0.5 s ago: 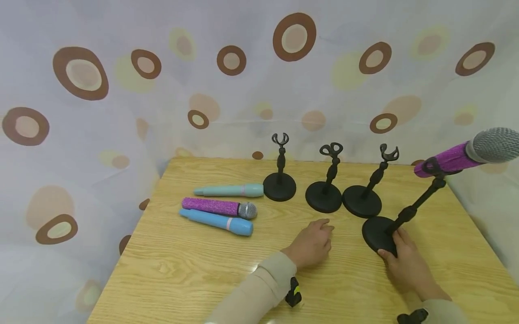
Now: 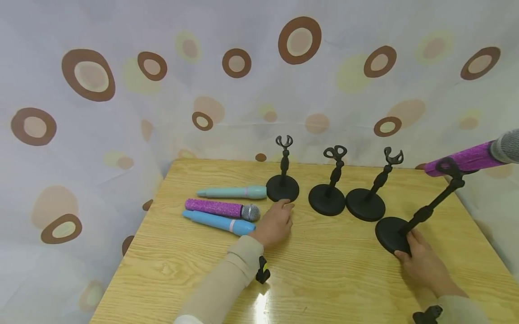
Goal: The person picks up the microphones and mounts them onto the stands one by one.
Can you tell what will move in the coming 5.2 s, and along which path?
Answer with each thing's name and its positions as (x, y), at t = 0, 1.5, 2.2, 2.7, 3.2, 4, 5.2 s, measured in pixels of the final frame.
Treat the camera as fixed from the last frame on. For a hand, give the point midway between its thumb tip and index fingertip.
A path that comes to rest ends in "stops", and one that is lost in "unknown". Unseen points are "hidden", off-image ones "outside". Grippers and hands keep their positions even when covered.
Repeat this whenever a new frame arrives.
black microphone stand: (405, 229) (410, 211) (409, 211) (413, 208) stops
purple glitter microphone: (478, 157) (471, 138) (463, 140) stops
black microphone stand: (283, 178) (284, 182) (287, 191) (291, 199) (292, 208) (296, 222) (298, 233)
left hand: (297, 208) (290, 200) (292, 212) (293, 220) (295, 230) (297, 243) (296, 252)
right hand: (400, 234) (409, 223) (405, 223) unknown

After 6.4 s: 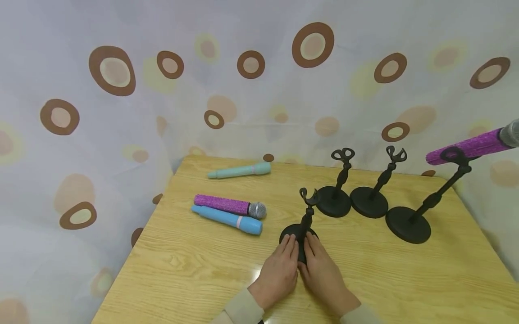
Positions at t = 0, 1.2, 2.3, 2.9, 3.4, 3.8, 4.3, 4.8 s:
black microphone stand: (303, 230) (303, 236) (303, 236) (303, 236) (303, 236) (303, 236) (300, 241) (302, 236)
blue microphone: (230, 220) (230, 219) (245, 229) (268, 206) (310, 192) (315, 204) (314, 203) (318, 206)
left hand: (301, 249) (251, 220) (259, 225) (283, 207) (318, 190) (321, 199) (322, 201) (322, 196)

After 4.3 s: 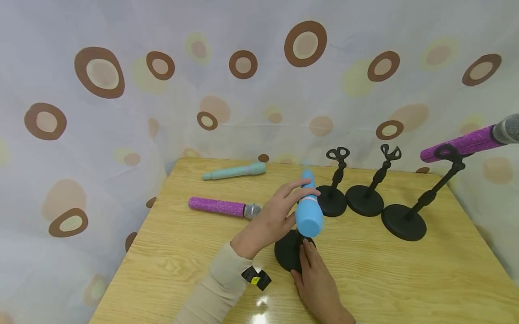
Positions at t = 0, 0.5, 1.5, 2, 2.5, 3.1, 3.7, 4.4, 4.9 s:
left hand: (317, 202) (317, 197) (311, 194) (314, 196) (313, 195) (314, 200) (306, 213) (309, 226) (309, 227)

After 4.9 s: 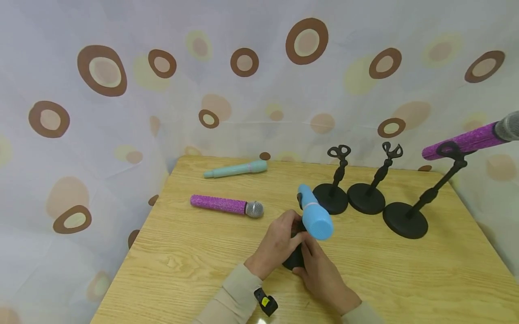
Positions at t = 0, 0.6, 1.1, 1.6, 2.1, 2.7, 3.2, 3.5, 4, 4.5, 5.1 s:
blue microphone: (313, 211) (313, 211) (313, 211) (313, 211) (314, 211) (321, 195) (324, 190) (323, 189) (321, 189) (325, 192) (323, 194)
left hand: (310, 225) (314, 222) (311, 224) (312, 222) (313, 219) (321, 207) (322, 203) (322, 202) (321, 202) (322, 204) (324, 206)
right hand: (300, 249) (301, 249) (302, 250) (302, 249) (301, 251) (302, 250) (307, 229) (310, 224) (308, 224) (306, 226) (306, 228)

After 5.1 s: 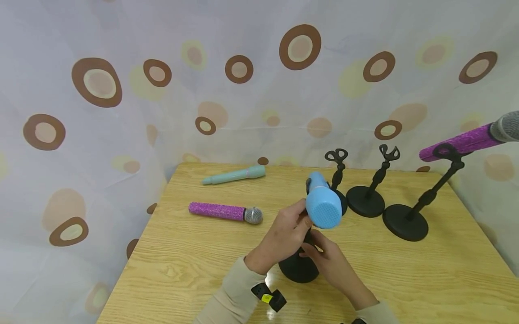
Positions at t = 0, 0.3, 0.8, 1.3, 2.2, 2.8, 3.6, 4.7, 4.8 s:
black microphone stand: (305, 246) (305, 247) (305, 247) (306, 247) (305, 245) (305, 245) (305, 243) (293, 207) (292, 204)
blue microphone: (321, 199) (321, 200) (322, 200) (320, 200) (321, 199) (324, 197) (321, 195) (302, 156) (300, 152)
left hand: (322, 212) (321, 214) (322, 213) (323, 213) (313, 238) (302, 260) (303, 261) (292, 224) (291, 221)
right hand: (305, 233) (305, 231) (304, 231) (306, 235) (305, 246) (305, 260) (305, 259) (297, 225) (296, 222)

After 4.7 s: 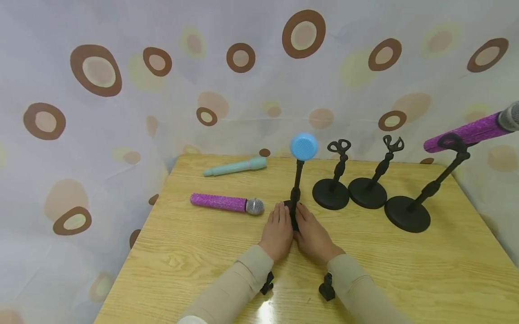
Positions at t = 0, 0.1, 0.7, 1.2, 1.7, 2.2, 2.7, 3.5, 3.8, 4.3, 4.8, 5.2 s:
black microphone stand: (294, 198) (294, 195) (289, 179) (285, 171) stops
blue microphone: (304, 147) (302, 143) (296, 125) (292, 116) stops
left hand: (294, 216) (293, 213) (287, 196) (284, 188) (284, 187) (291, 201) (277, 219) (280, 220) (295, 218) (327, 204) (326, 207) (324, 211)
right hand: (298, 216) (298, 213) (294, 201) (291, 194) (291, 193) (314, 232) (358, 234) (356, 225) (347, 216) (333, 201) (334, 202) (331, 210)

